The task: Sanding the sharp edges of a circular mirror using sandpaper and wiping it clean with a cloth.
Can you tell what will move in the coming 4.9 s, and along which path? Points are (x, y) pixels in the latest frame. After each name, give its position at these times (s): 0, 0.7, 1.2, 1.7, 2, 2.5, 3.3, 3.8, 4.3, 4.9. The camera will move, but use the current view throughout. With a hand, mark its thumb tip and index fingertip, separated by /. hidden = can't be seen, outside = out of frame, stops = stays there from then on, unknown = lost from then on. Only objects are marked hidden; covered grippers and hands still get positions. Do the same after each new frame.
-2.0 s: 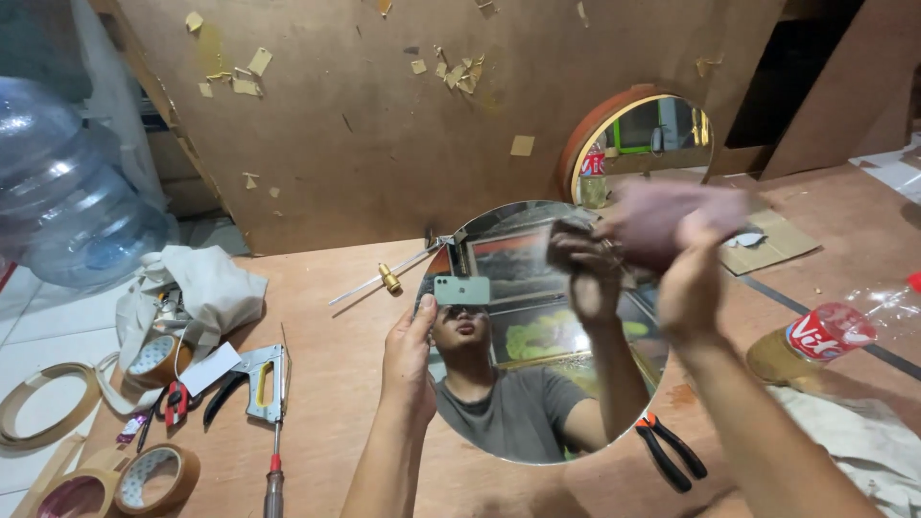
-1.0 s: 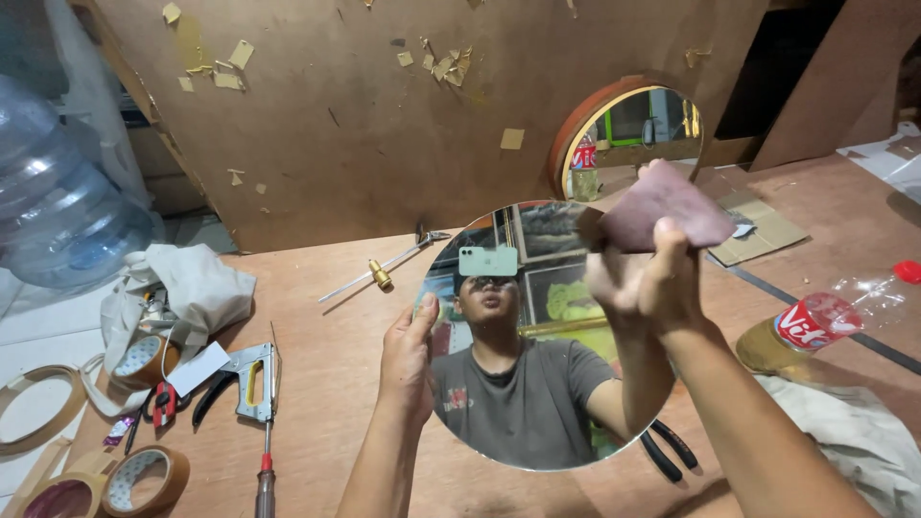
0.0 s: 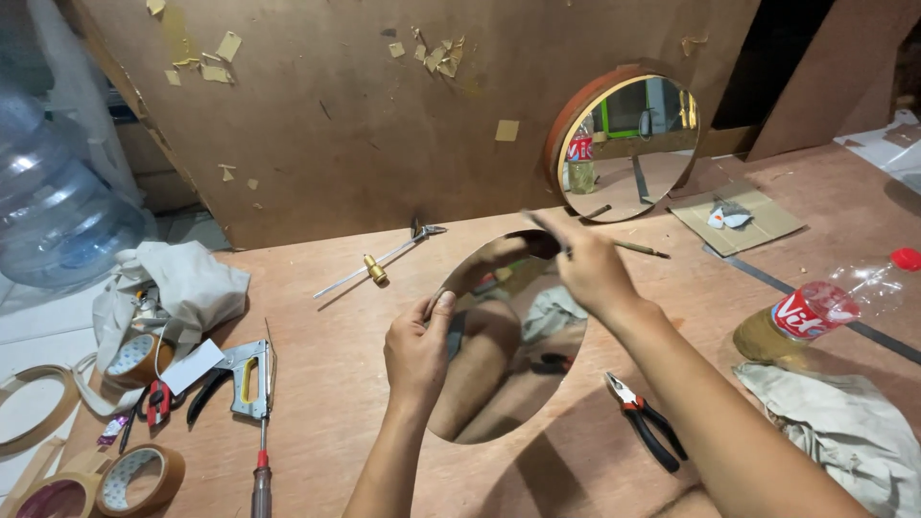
frameless round mirror: (501, 338) (504, 350) (523, 357) (524, 359) (531, 353) (535, 351) (539, 350) (545, 349) (529, 347) (531, 343)
purple-brown sandpaper: (547, 230) (496, 260) (498, 274) (494, 288) (580, 252) (567, 254) (663, 233) (632, 224) (561, 289) (642, 252)
left hand: (448, 297)/(452, 298) (479, 307)/(483, 320) (504, 315)/(500, 324) (503, 325)/(500, 317) (509, 323)/(504, 327) (517, 321)/(513, 317) (508, 322)/(509, 316) (515, 321)/(514, 322) (508, 326)/(509, 324) (496, 312)/(496, 309)
right hand: (567, 255)/(535, 209) (531, 281)/(480, 246) (510, 291)/(481, 274) (520, 297)/(485, 278) (594, 273)/(566, 240) (572, 270)/(549, 234) (666, 237)/(683, 224) (620, 240)/(641, 188) (552, 299)/(543, 261) (624, 266)/(620, 243)

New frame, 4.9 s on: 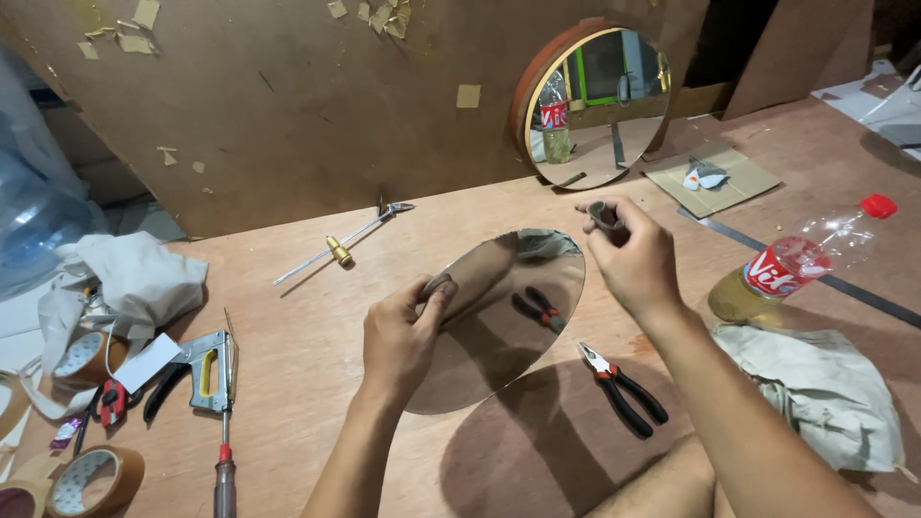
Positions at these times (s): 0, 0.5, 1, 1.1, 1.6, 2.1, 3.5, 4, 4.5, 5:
frameless round mirror: (491, 321) (457, 312) (452, 308) (455, 311) (507, 314) (498, 287) (511, 311) (508, 316) (463, 330) (436, 337)
purple-brown sandpaper: (606, 219) (502, 261) (451, 255) (449, 249) (549, 243) (550, 232) (535, 233) (540, 225) (480, 252) (467, 248)
left hand: (451, 290)/(454, 288) (407, 271)/(409, 268) (400, 268)/(403, 286) (397, 268)/(402, 292) (403, 265)/(422, 270) (399, 252)/(412, 277) (490, 278)/(487, 290) (489, 285)/(486, 291) (428, 301)/(434, 313) (408, 290)/(412, 293)
right hand: (588, 235)/(582, 210) (513, 281)/(508, 226) (460, 267)/(451, 201) (463, 267)/(445, 204) (546, 257)/(539, 193) (542, 245)/(543, 182) (545, 250)/(521, 224) (549, 245)/(519, 223) (494, 258)/(468, 222) (480, 273)/(446, 222)

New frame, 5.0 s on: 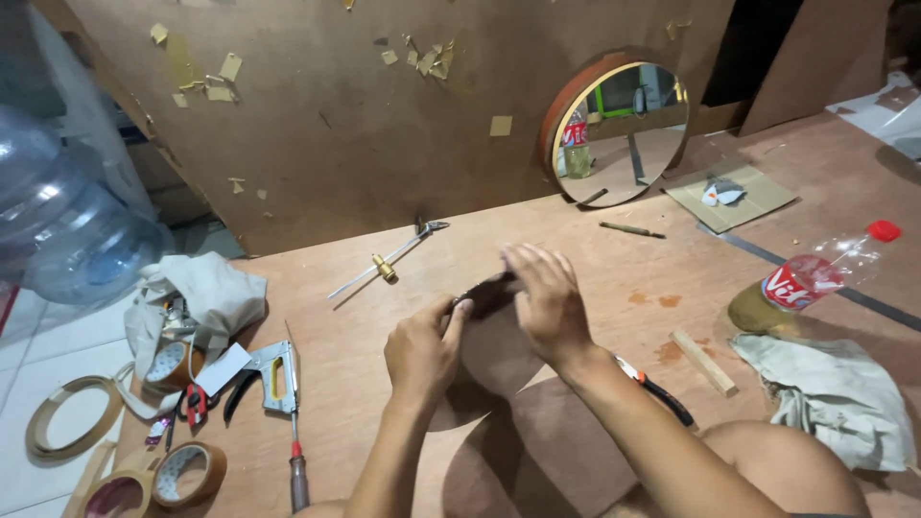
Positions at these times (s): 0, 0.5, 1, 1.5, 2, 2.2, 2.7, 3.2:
frameless round mirror: (488, 353) (473, 368) (481, 368) (471, 370) (475, 367) (473, 357) (472, 357) (475, 346)
purple-brown sandpaper: (512, 273) (459, 299) (455, 304) (430, 309) (448, 306) (494, 272) (457, 297) (510, 263)
left hand: (464, 311)/(464, 313) (443, 327)/(435, 329) (454, 322)/(447, 320) (441, 322)/(434, 314) (453, 323)/(445, 322) stops
right hand: (523, 295)/(494, 252) (478, 299)/(449, 267) (478, 300)/(440, 276) (456, 304)/(414, 282) (473, 303)/(435, 277) (504, 288)/(473, 256) (465, 312)/(433, 277) (529, 280)/(493, 248)

